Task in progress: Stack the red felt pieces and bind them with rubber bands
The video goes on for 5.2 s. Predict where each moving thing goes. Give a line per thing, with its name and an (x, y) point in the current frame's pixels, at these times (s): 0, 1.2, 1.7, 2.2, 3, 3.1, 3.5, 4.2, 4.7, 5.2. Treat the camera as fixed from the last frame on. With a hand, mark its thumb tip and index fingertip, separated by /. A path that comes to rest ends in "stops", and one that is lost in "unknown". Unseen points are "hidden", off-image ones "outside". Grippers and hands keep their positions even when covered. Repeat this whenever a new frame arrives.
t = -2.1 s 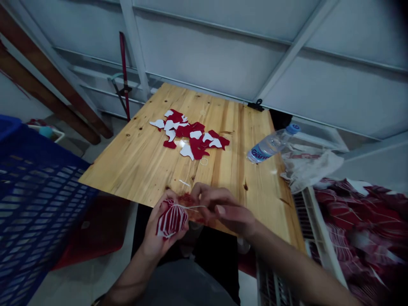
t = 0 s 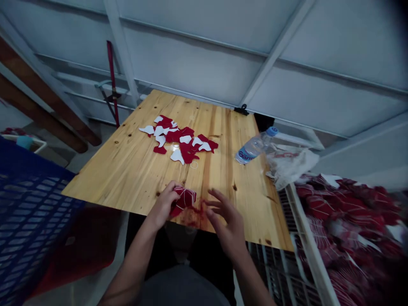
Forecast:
fanned stack of red felt pieces: hidden hidden hidden hidden (179, 149) (182, 155) (185, 169) (196, 169) (188, 168) (192, 169)
red felt piece: hidden hidden hidden hidden (203, 144) (204, 154) (204, 173) (222, 173) stops
red felt piece: hidden hidden hidden hidden hidden hidden (208, 147) (208, 147) (229, 157) (223, 169)
left hand: (180, 194)/(182, 192) (310, 250)/(297, 226) (266, 218)/(261, 206) (175, 169)/(174, 175) (185, 150)/(182, 148) (186, 156)/(184, 153) (187, 170)/(192, 165) (201, 166)/(199, 164) (193, 167)/(191, 165) (194, 170)/(191, 165)

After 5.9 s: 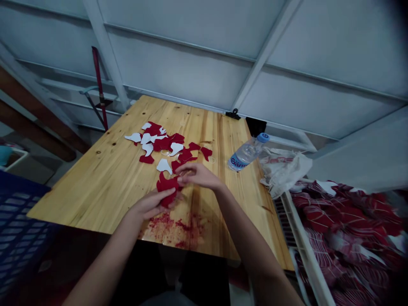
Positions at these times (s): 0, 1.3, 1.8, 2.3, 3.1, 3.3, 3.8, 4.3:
fanned stack of red felt pieces: (168, 190) (134, 199) (139, 195) (158, 199) (150, 194) (150, 193) (157, 194) (155, 198)
red felt piece: (164, 166) (180, 185) (182, 189) stops
red felt piece: (194, 147) (194, 147) (194, 147) (194, 147) (194, 154) (198, 160) (171, 194) hidden
left hand: (175, 190)/(178, 191) (144, 195)/(145, 193) (151, 194)/(152, 186) (163, 202)/(171, 196) (155, 199)/(159, 181) (155, 199)/(160, 181) (171, 207)/(171, 187) (166, 198)/(166, 191)
right hand: (177, 183)/(176, 177) (185, 173)/(181, 171) (186, 154)/(187, 154) (163, 197)/(163, 192) (197, 152)/(197, 152) (201, 159)/(200, 156) (175, 194)/(180, 187) (194, 167)/(195, 165)

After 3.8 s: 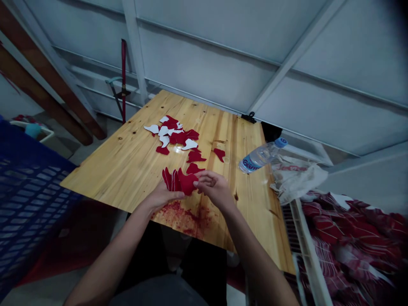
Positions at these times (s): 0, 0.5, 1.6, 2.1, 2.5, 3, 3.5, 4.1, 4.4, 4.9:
fanned stack of red felt pieces: (174, 182) (171, 185) (160, 182) (160, 181) (160, 183) (165, 185) (163, 184) (136, 179) (138, 178) (132, 178)
red felt piece: (195, 156) (195, 156) (195, 155) (194, 155) (199, 161) (178, 184) hidden hidden hidden hidden
red felt piece: (163, 150) (163, 150) (163, 150) (163, 150) (163, 150) (163, 150) (163, 150) (162, 153) (177, 162) (164, 159)
left hand: (186, 195)/(186, 178) (182, 187)/(180, 181) (171, 190)/(172, 184) (170, 188)/(171, 183) (167, 187)/(170, 181) (173, 192)/(177, 181) (170, 190)/(171, 182) (141, 184)/(143, 176) (142, 182)/(143, 175) (137, 182)/(137, 176)
right hand: (192, 183)/(195, 178) (208, 163)/(209, 161) (202, 161)/(203, 159) (202, 158)/(198, 153) (201, 158)/(201, 157) (178, 184)/(186, 179) (173, 182)/(177, 182) (165, 158)/(167, 155) (175, 155)/(178, 154) (173, 144)/(172, 135)

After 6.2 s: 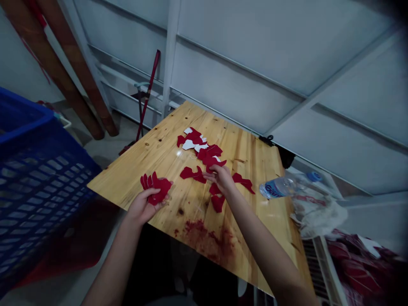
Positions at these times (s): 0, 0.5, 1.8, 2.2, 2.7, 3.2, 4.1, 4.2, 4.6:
fanned stack of red felt pieces: (157, 188) (153, 188) (157, 191) (154, 193) (162, 193) (158, 194) (169, 194) (169, 193) (162, 194)
red felt piece: (217, 203) (217, 203) (217, 203) (217, 203) (221, 200) (242, 180) (245, 183) (246, 181) (226, 167)
left hand: (160, 192)/(162, 185) (157, 191)/(161, 183) (160, 195)/(165, 186) (158, 198)/(163, 187) (166, 197)/(167, 190) (162, 201)/(164, 193) (171, 200)/(174, 189) (172, 199)/(175, 189) (166, 199)/(167, 189)
right hand: (206, 168)/(210, 166) (195, 182)/(196, 180) (219, 182)/(222, 178) (205, 167)/(205, 163) (221, 201)/(225, 199) (234, 177)/(234, 172) (243, 186)/(248, 185) (243, 184)/(248, 181) (230, 167)/(225, 162)

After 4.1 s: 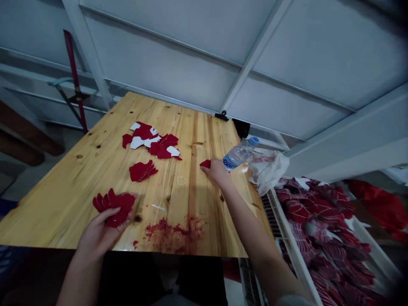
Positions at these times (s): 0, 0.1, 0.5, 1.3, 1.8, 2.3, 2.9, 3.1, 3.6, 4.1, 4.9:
fanned stack of red felt pieces: (115, 207) (115, 206) (103, 211) (103, 209) (101, 210) (104, 207) (117, 206) (116, 208) (111, 209) (113, 209) (117, 203)
red felt piece: (205, 164) (205, 162) (179, 155) hidden hidden hidden hidden hidden hidden hidden hidden
red felt piece: hidden hidden hidden hidden hidden (167, 158) (176, 155) (146, 157) hidden hidden hidden
red felt piece: hidden hidden hidden hidden hidden hidden hidden hidden (180, 156) (152, 154) hidden
left hand: (120, 212)/(121, 199) (121, 211)/(122, 198) (110, 215)/(111, 203) (110, 213)/(109, 205) (108, 214)/(108, 207) (112, 210)/(111, 204) (121, 211)/(123, 200) (122, 211)/(122, 204) (118, 212)/(119, 204) (120, 211)/(122, 204) (122, 206)/(122, 200)
right hand: (204, 167)/(209, 165) (203, 166)/(207, 161) (183, 154)/(177, 150) (167, 147)/(169, 151) (159, 150)/(159, 147) (166, 162)/(166, 159) (181, 151)/(182, 151) (152, 156)/(155, 153) (182, 158)/(182, 152) (149, 149)/(142, 148) (172, 149)/(174, 145)

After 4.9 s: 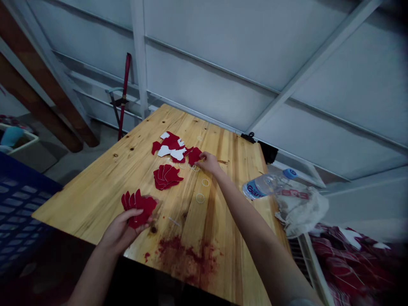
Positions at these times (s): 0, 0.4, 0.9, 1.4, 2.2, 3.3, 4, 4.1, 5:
fanned stack of red felt pieces: (140, 208) (142, 209) (167, 221) (173, 224) (144, 213) (146, 207) (161, 225) (165, 231) (196, 249)
red felt piece: (194, 156) (195, 158) (186, 220) hidden hidden hidden hidden hidden hidden
red felt piece: hidden hidden hidden hidden (208, 160) (212, 175) (211, 177) (212, 183) (223, 267)
red felt piece: hidden hidden (188, 156) (188, 156) (188, 156) (197, 150) (200, 158) stops
left hand: (143, 213)/(144, 207) (147, 213)/(148, 208) (179, 233)/(180, 208) (184, 231)/(182, 217) (155, 216)/(155, 210) (154, 213)/(155, 207) (172, 236)/(170, 223) (178, 244)/(176, 226) (219, 271)/(202, 234)
right hand: (195, 163)/(198, 159) (198, 158)/(200, 157) (190, 227)/(190, 215) (187, 226)/(185, 216) (206, 155)/(203, 159) (198, 154)/(200, 149) (211, 172)/(205, 164) unknown

